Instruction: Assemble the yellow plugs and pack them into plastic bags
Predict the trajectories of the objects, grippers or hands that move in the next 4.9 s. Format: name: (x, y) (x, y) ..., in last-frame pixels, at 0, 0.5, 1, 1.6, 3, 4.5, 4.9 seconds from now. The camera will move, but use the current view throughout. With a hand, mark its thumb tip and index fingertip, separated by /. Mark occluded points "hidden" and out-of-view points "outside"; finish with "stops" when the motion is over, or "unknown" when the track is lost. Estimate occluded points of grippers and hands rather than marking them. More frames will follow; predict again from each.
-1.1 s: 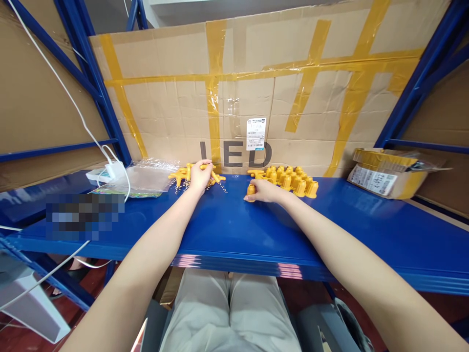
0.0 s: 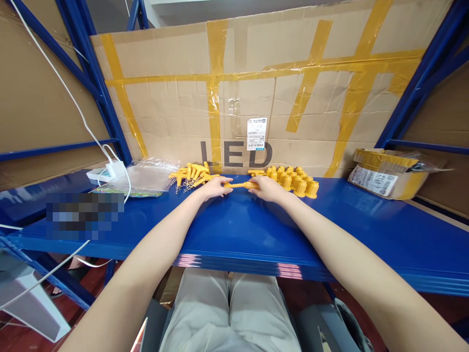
left hand: (233, 192)/(234, 180) (231, 191)/(232, 189) (225, 192)/(227, 186) (227, 192)/(226, 186) (231, 192)/(227, 187) (238, 190)/(232, 181) (239, 192)/(232, 185)
right hand: (250, 190)/(248, 185) (250, 192)/(245, 185) (250, 195)/(247, 181) (249, 180)/(252, 183) (245, 181)/(253, 191) (244, 183)/(246, 193) (244, 184)/(250, 194)

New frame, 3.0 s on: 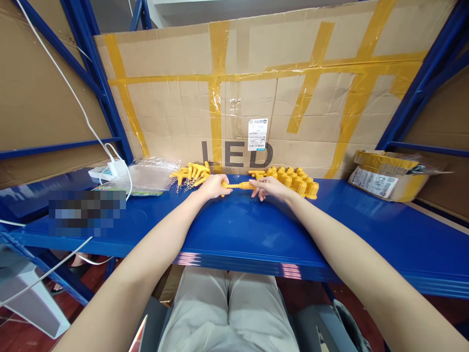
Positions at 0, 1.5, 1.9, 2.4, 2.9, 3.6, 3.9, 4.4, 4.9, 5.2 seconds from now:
yellow T-handle corkscrew: (227, 185) (231, 181) (231, 185) (230, 184) (229, 184) (230, 184) (230, 184) (228, 181) (253, 165) (248, 170)
yellow flared plastic sleeve: (248, 186) (251, 186) (253, 188) (250, 186) (250, 186) (251, 185) (251, 186) (249, 180) (259, 180) (254, 179)
left hand: (231, 192)/(228, 187) (238, 189)/(232, 181) (239, 192)/(233, 184) (238, 191)/(231, 185) (238, 191)/(231, 186) (238, 193)/(232, 185) (238, 192)/(232, 185) (236, 189)/(231, 179) stops
right hand: (246, 181)/(253, 191) (245, 183)/(247, 193) (244, 185)/(250, 194) (244, 185)/(248, 190) (246, 187)/(246, 188) (246, 185)/(250, 190) (246, 185)/(247, 188) (251, 175)/(249, 180) (259, 174)/(259, 168) (254, 181)/(252, 176)

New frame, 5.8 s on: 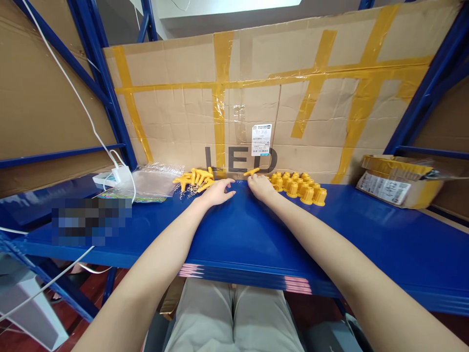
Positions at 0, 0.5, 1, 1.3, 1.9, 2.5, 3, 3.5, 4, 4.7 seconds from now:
yellow T-handle corkscrew: hidden hidden hidden hidden (214, 190) (213, 189) (220, 177) (225, 178) (223, 178) (233, 185)
yellow flared plastic sleeve: hidden hidden hidden hidden (267, 194) (267, 195) (266, 194) (254, 196) (253, 195) (257, 192)
left hand: (235, 192)/(235, 183) (235, 192)/(236, 183) (235, 192)/(235, 184) (233, 192)/(235, 186) (217, 189)/(217, 186) (214, 192)/(215, 186) (221, 175)/(218, 163) (226, 179)/(220, 167) (226, 178)/(218, 167) (240, 186)/(236, 180)
right hand: (253, 182)/(252, 181) (254, 187)/(253, 183) (286, 182)/(279, 180) (283, 180)/(282, 179) (267, 191)/(268, 188) (265, 193)/(269, 190) (262, 199)/(268, 196) (257, 198)/(251, 194) (255, 201)/(252, 195) (259, 197)/(256, 194)

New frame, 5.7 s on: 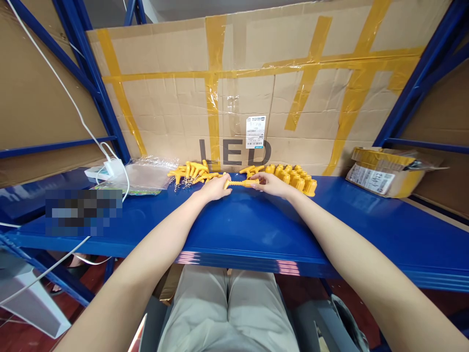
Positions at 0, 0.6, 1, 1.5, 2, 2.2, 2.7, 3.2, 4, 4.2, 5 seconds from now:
right hand: (251, 186)/(249, 180) (254, 171)/(257, 191) (250, 185)/(255, 184) (257, 169)/(258, 192) (251, 183)/(253, 184) (251, 183)/(254, 186) (252, 180)/(255, 188) (252, 185)/(253, 184) (251, 183)/(253, 188) (251, 180)/(255, 189) (252, 177)/(255, 189)

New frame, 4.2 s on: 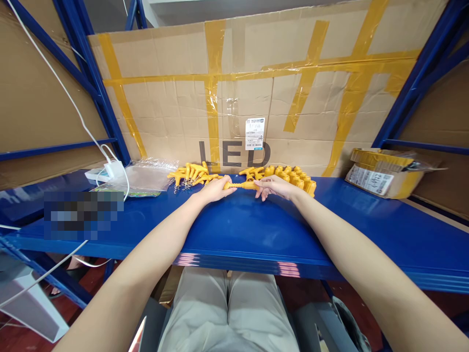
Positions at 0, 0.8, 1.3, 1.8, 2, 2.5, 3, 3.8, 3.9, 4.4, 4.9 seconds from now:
yellow T-handle corkscrew: (229, 185) (229, 184) (229, 185) (229, 185) (229, 185) (229, 185) (229, 185) (229, 184) (230, 184) (230, 184) (235, 164)
yellow flared plastic sleeve: (250, 185) (250, 184) (250, 184) (250, 186) (250, 185) (250, 185) (250, 185) (250, 186) (250, 185) (250, 184) (253, 165)
left hand: (237, 189)/(230, 188) (235, 189)/(230, 187) (236, 189)/(229, 188) (235, 189)/(228, 188) (235, 189)/(229, 186) (235, 189)/(230, 187) (235, 189)/(230, 188) (235, 189)/(230, 187) (235, 189)/(230, 187) (236, 189)/(230, 185) (233, 179)/(229, 166)
right hand: (251, 182)/(254, 190) (251, 178)/(254, 191) (251, 189)/(252, 183) (250, 187)/(252, 188) (251, 183)/(253, 188) (251, 181)/(252, 189) (250, 188)/(251, 186) (250, 178)/(254, 192) (250, 178)/(254, 191) (251, 177)/(253, 189) (253, 163)/(257, 163)

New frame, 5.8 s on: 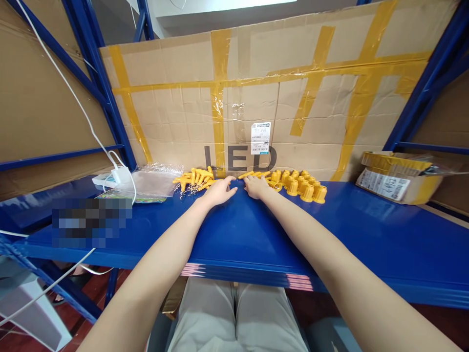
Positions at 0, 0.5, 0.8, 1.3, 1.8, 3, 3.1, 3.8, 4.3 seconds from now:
yellow T-handle corkscrew: hidden hidden hidden (214, 185) (214, 184) (216, 183) (216, 179) (225, 176) (235, 185)
yellow flared plastic sleeve: hidden hidden hidden (289, 191) (268, 195) (264, 192) (264, 191) (257, 193) (256, 193)
left hand: (236, 189)/(236, 181) (235, 190)/(235, 188) (226, 186)/(230, 186) (215, 190)/(217, 183) (217, 187)/(216, 182) (215, 188)/(217, 179) (214, 184)/(215, 174) (227, 173)/(222, 168) (238, 185)/(232, 173)
right hand: (244, 187)/(243, 181) (278, 179)/(275, 176) (294, 182)/(289, 181) (289, 185)/(286, 184) (266, 189)/(264, 189) (260, 199)/(263, 194) (260, 199)/(263, 194) (256, 199)/(255, 192) (255, 198)/(252, 192)

